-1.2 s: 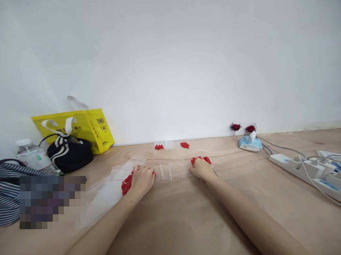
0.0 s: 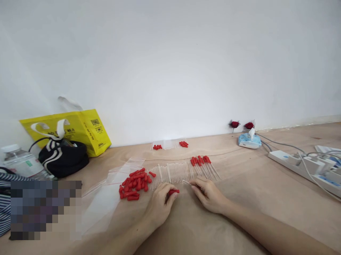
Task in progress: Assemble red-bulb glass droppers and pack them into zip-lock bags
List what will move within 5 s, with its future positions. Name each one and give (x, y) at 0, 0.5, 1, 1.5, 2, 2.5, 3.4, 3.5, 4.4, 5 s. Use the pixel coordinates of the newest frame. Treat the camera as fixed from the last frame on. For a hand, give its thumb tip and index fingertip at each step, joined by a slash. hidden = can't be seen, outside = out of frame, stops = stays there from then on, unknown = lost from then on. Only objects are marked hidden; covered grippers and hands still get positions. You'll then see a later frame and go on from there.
red rubber bulb: (174, 191) (174, 188) (172, 192) (175, 196) (176, 196) (173, 196) (200, 160) hidden hidden hidden
clear glass dropper tube: (188, 183) (184, 189) (183, 194) (184, 196) (184, 195) (183, 196) (205, 169) hidden hidden hidden
red rubber bulb: (152, 174) (152, 174) (152, 174) (152, 174) (152, 174) (152, 174) (152, 174) (152, 174) (156, 167) (172, 188)
clear glass dropper tube: hidden hidden hidden hidden hidden hidden hidden hidden (190, 160) (187, 179)
left hand: (176, 192)/(179, 194) (176, 190)/(180, 190) (176, 192)/(178, 195) (178, 196)/(180, 202) (179, 196)/(181, 202) (177, 196)/(180, 201) (175, 194)/(174, 197) (174, 192)/(173, 197) (157, 171)/(159, 173) (174, 191)/(176, 182)
right hand: (194, 188)/(188, 189) (190, 193)/(184, 192) (190, 196)/(183, 196) (188, 196)/(183, 200) (186, 196)/(182, 200) (185, 196)/(180, 199) (200, 165)/(199, 165) (197, 166)/(197, 166) (191, 164)/(192, 167) (194, 184)/(188, 182)

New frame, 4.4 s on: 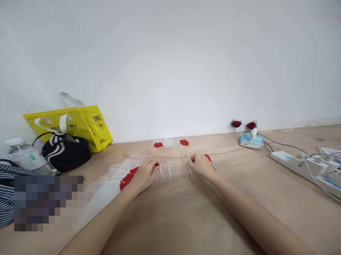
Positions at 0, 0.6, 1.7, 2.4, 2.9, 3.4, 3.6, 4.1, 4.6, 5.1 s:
red rubber bulb: (157, 164) (172, 186) (171, 186) (173, 193) (173, 193) (204, 155) (207, 158) hidden hidden hidden
clear glass dropper tube: (190, 159) (187, 177) (183, 189) (183, 192) (184, 193) (210, 165) (212, 168) hidden hidden hidden
left hand: (157, 169)/(160, 170) (174, 189)/(176, 180) (175, 187)/(178, 190) (178, 192)/(180, 198) (175, 194)/(177, 191) (168, 190)/(170, 182) (169, 190)/(171, 186) (166, 184)/(166, 187) (150, 172)/(144, 178) (154, 175)/(149, 179)
right hand: (191, 163)/(192, 165) (194, 182)/(188, 180) (189, 193)/(185, 193) (187, 191)/(183, 195) (188, 193)/(187, 194) (206, 162)/(206, 158) (209, 164)/(209, 159) (191, 164)/(193, 167) (191, 164)/(192, 167) (200, 177)/(202, 182)

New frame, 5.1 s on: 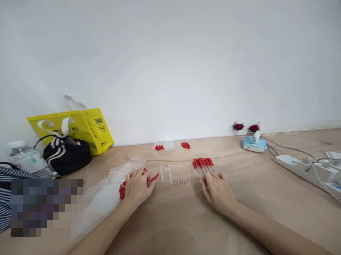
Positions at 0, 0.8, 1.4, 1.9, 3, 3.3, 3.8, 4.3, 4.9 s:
red rubber bulb: (155, 177) (175, 192) (177, 190) (176, 190) (174, 198) (173, 194) (173, 197) (187, 162) (190, 164)
clear glass dropper tube: (202, 178) (189, 188) (186, 189) (185, 190) (183, 196) (183, 194) (184, 195) (193, 171) hidden
left hand: (154, 179)/(150, 183) (175, 193)/(177, 190) (177, 193)/(181, 193) (176, 193)/(180, 194) (177, 198)/(180, 202) (177, 196)/(178, 199) (180, 199)/(180, 205) (166, 187)/(165, 178) (149, 168)/(153, 170)
right hand: (202, 181)/(205, 187) (196, 191)/(188, 190) (193, 196)/(183, 191) (192, 196)/(183, 189) (188, 195)/(183, 200) (187, 195)/(183, 196) (187, 197)/(185, 198) (193, 170)/(194, 176) (190, 169)/(191, 171)

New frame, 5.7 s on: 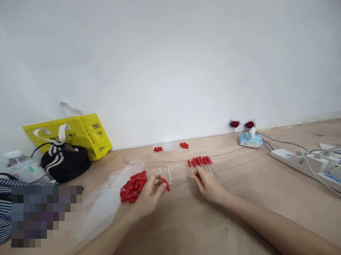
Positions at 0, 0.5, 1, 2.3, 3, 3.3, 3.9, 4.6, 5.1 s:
red rubber bulb: (166, 184) (171, 192) (173, 191) (172, 199) (185, 164) (190, 157) (189, 163) hidden hidden
clear glass dropper tube: (193, 176) (186, 189) (184, 190) (183, 198) (195, 170) (196, 167) hidden hidden hidden
clear glass dropper tube: hidden hidden hidden hidden hidden hidden hidden (188, 163) (194, 176)
left hand: (165, 182)/(164, 180) (175, 197)/(170, 192) (177, 196)/(177, 190) (177, 202)/(179, 190) (173, 193)/(171, 189) (178, 201)/(177, 207) (178, 204)/(178, 208) (140, 175)/(142, 177) (142, 174)/(149, 171)
right hand: (193, 176)/(191, 177) (193, 192)/(188, 193) (190, 195)/(186, 195) (188, 196)/(186, 201) (196, 172)/(194, 175) (194, 163)/(194, 162) (190, 167)/(191, 168) (189, 164)/(190, 168) (197, 180)/(199, 183)

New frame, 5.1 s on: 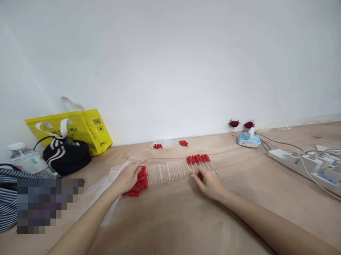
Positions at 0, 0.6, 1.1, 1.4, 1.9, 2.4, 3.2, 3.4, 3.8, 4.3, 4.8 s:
red rubber bulb: (142, 169) (171, 188) (170, 188) (171, 186) (172, 186) (169, 190) (170, 195) (171, 195) (185, 161) (185, 161) hidden
clear glass dropper tube: (192, 173) (186, 183) (183, 184) (182, 186) (183, 187) (180, 190) (181, 192) (181, 194) (192, 169) hidden hidden
left hand: (142, 169)/(148, 166) (173, 190)/(169, 187) (176, 191)/(171, 187) (176, 189)/(175, 185) (178, 190)/(177, 188) (176, 192)/(177, 191) (176, 195)/(179, 198) (177, 195)/(180, 197) (165, 185)/(160, 179) (167, 188)/(164, 180) (151, 178)/(148, 179)
right hand: (194, 177)/(196, 180) (191, 187)/(188, 187) (189, 190)/(185, 190) (188, 191)/(184, 191) (189, 191)/(184, 191) (187, 193)/(183, 195) (185, 192)/(182, 196) (183, 195)/(182, 196) (191, 168)/(188, 164) (187, 166)/(188, 164) (182, 167)/(185, 170)

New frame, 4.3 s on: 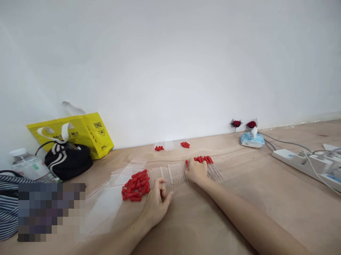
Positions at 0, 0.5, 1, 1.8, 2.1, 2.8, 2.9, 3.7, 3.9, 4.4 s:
red rubber bulb: hidden hidden (141, 176) (174, 194) (174, 195) (175, 201) (174, 202) (179, 176) (188, 162) hidden
clear glass dropper tube: hidden hidden hidden (188, 192) (185, 194) (183, 200) (183, 200) (189, 182) (193, 171) hidden
left hand: (170, 191)/(166, 184) (153, 181)/(150, 182) (146, 176)/(144, 180) (178, 195)/(180, 196) (178, 196)/(181, 196) (178, 202)/(180, 205) (179, 203)/(180, 206) (171, 191)/(170, 178) (168, 191)/(168, 185) (167, 190)/(167, 192)
right hand: (190, 168)/(191, 166) (184, 170)/(188, 172) (186, 166)/(188, 169) (193, 196)/(187, 195) (192, 198)/(186, 197) (192, 202)/(186, 203) (191, 203)/(185, 204) (193, 185)/(189, 183) (193, 168)/(193, 167) (186, 169)/(189, 171)

